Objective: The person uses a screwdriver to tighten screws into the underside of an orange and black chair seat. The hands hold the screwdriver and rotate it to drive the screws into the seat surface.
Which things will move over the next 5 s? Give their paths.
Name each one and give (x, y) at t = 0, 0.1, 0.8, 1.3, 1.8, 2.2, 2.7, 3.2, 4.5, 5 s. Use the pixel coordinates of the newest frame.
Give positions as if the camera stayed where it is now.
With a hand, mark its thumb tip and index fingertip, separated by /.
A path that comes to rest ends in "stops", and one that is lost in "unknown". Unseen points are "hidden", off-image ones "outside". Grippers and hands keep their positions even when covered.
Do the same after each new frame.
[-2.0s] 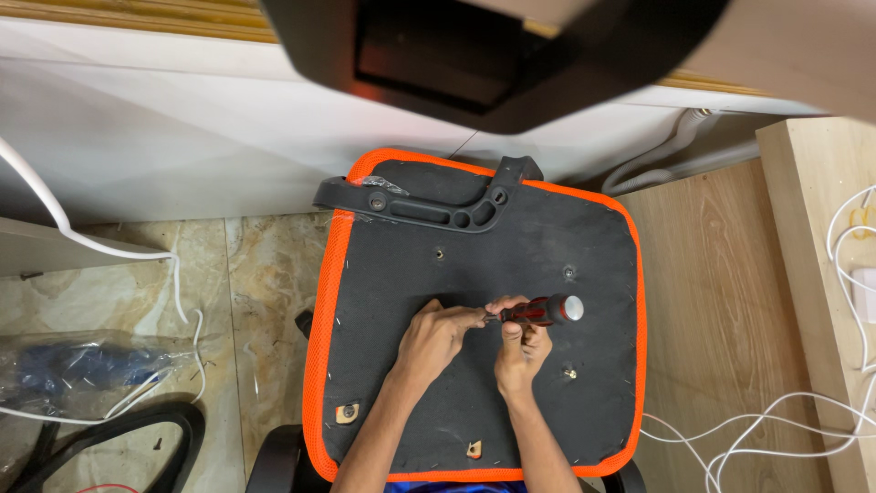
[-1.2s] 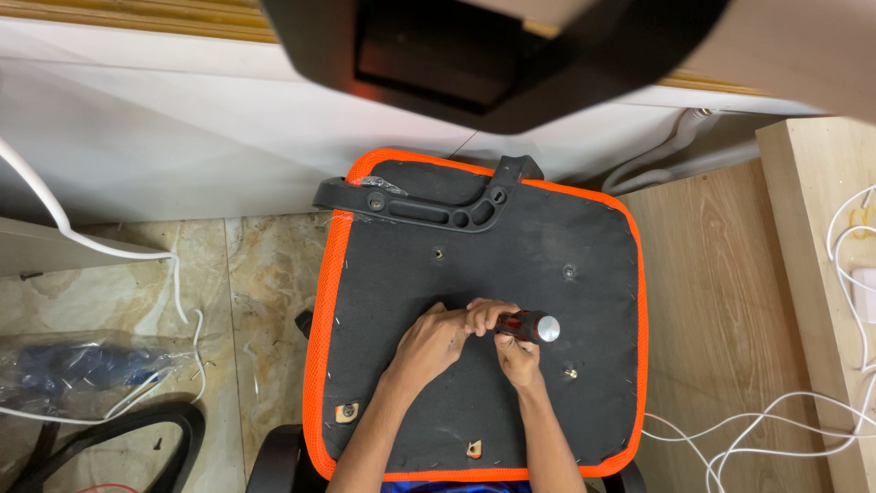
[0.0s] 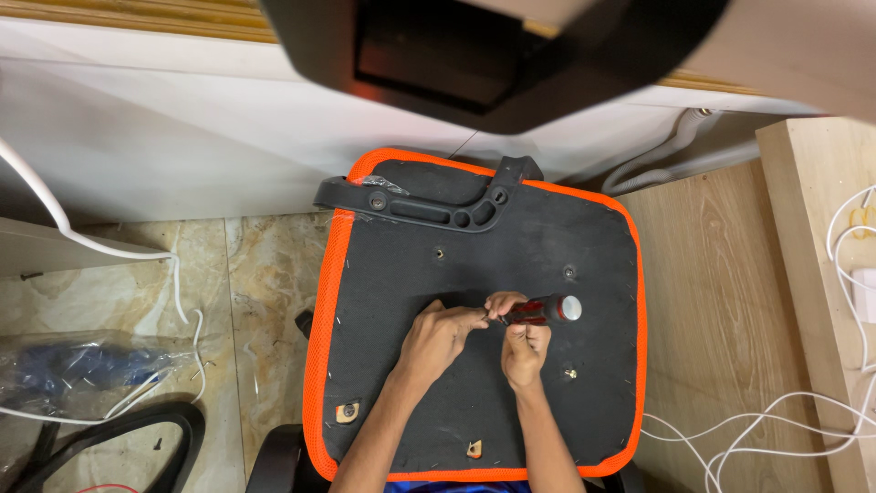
right hand: (516, 326)/(496, 314) (518, 325)/(497, 314) (514, 323)/(504, 298) (512, 324)/(517, 294) (505, 325)/(510, 293) (499, 317)/(516, 291) (498, 315)/(506, 294) (505, 313)/(515, 291) (519, 315)/(523, 284) (518, 319)/(530, 287)

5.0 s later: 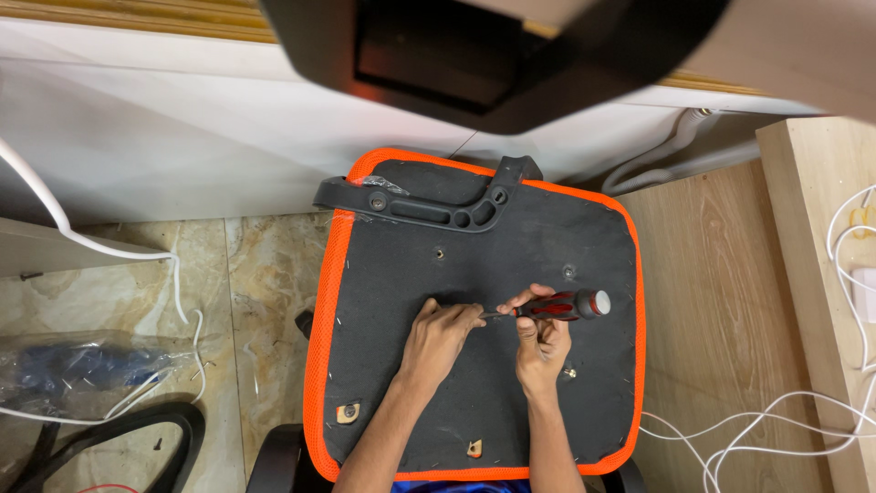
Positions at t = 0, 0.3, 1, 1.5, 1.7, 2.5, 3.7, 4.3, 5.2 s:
red and black screwdriver: (547, 308) (581, 323) (498, 313) (497, 310) (494, 309) (511, 312) (508, 304) stops
left hand: (475, 319)/(477, 308) (482, 327)/(484, 312) (490, 320)/(474, 275) (487, 313)/(469, 274) (490, 316)/(477, 280) (491, 314)/(487, 314) (486, 315)/(490, 306) (497, 317)/(492, 310) (495, 311)/(490, 307)
right hand: (518, 319)/(530, 288) (556, 333)/(567, 303) (489, 331)/(487, 319) (477, 328)/(487, 319) (478, 321)/(489, 309) (511, 321)/(513, 302) (494, 318)/(504, 315) (504, 317)/(505, 316) (494, 311)/(503, 314)

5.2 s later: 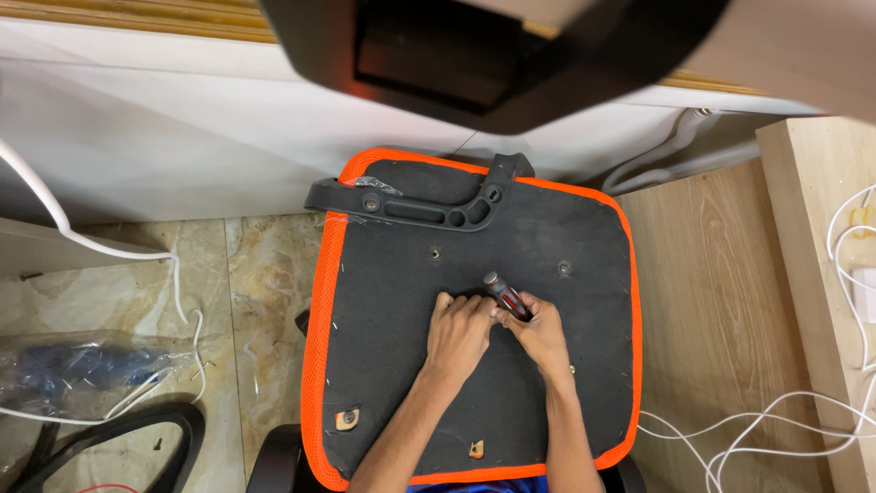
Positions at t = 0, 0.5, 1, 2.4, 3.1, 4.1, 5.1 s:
red and black screwdriver: (509, 300) (567, 277) (580, 283) (574, 293) (570, 290) (581, 292) (578, 294)
right hand: (492, 311)/(501, 314) (557, 283)/(551, 271) (577, 294)/(567, 273) (569, 305)/(563, 279) (564, 299)/(561, 279) (571, 304)/(569, 280) (569, 306)/(566, 283)

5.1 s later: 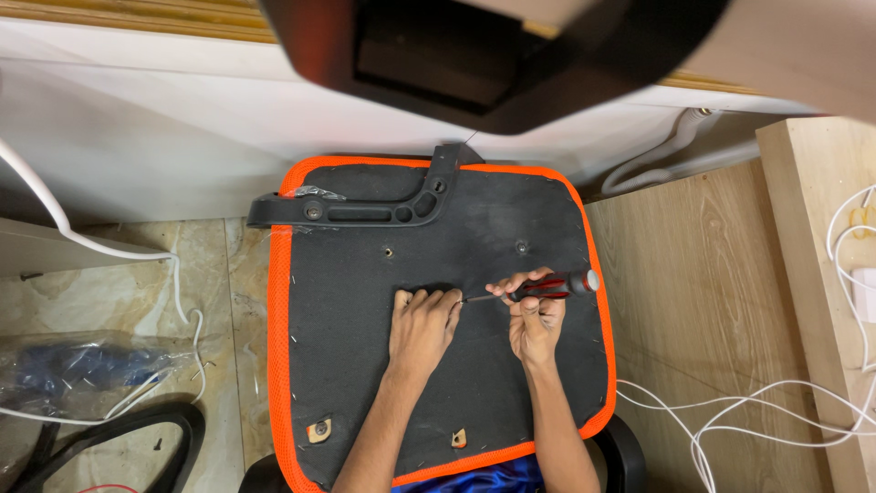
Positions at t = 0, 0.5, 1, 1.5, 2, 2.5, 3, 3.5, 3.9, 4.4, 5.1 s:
red and black screwdriver: (539, 288) (537, 289) (527, 293) (522, 300) (517, 298) (515, 288) (523, 289) (517, 301) (512, 304) (517, 301) (530, 305)
left hand: (458, 304)/(455, 294) (457, 304)/(455, 294) (460, 304)/(457, 294) (459, 305)/(464, 295) (461, 305)/(470, 294) (459, 308)/(468, 294) (454, 306)/(469, 293) (458, 307)/(468, 299) (453, 310)/(466, 298) (456, 310)/(469, 304) (460, 313)/(473, 306)
right hand: (529, 300)/(528, 277) (525, 302)/(522, 276) (508, 308)/(505, 285) (503, 315)/(500, 276) (480, 309)/(491, 285) (495, 302)/(502, 278) (503, 304)/(501, 279) (485, 311)/(487, 284) (481, 316)/(487, 294) (483, 312)/(489, 291) (496, 318)/(506, 294)

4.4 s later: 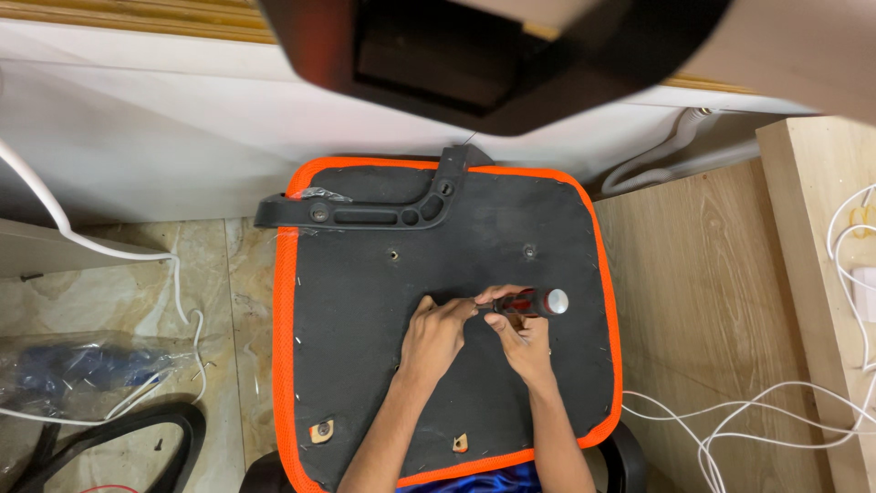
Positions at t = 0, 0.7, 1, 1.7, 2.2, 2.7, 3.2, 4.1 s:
red and black screwdriver: (520, 304) (533, 307) (534, 308) (549, 305) (557, 298) (555, 293) (552, 287) (552, 281)
left hand: (458, 312)/(471, 306) (462, 315)/(475, 309) (483, 316)/(487, 311) (500, 316)/(499, 301) (486, 310)/(492, 300) (484, 311)/(488, 301) (481, 314)/(483, 303) (463, 319)/(467, 307)
right hand: (486, 315)/(492, 293) (500, 321)/(509, 296) (505, 320)/(503, 300) (514, 316)/(519, 297) (530, 310)/(529, 285) (518, 306)/(529, 287) (518, 299)/(530, 288) (530, 291)/(534, 280)

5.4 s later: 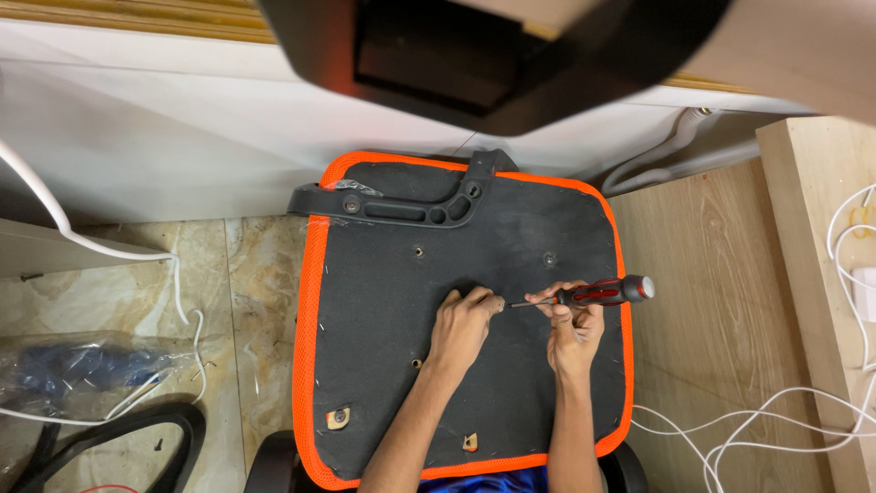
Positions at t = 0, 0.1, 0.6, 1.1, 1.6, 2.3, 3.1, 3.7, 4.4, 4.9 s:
right hand: (557, 303)/(562, 287) (556, 303)/(562, 288) (555, 301)/(562, 287) (553, 301)/(558, 288) (541, 305)/(556, 289) (541, 307)/(548, 291) (549, 315)/(549, 292) (538, 309)/(548, 290) (547, 315)/(551, 296) (538, 305)/(543, 290)

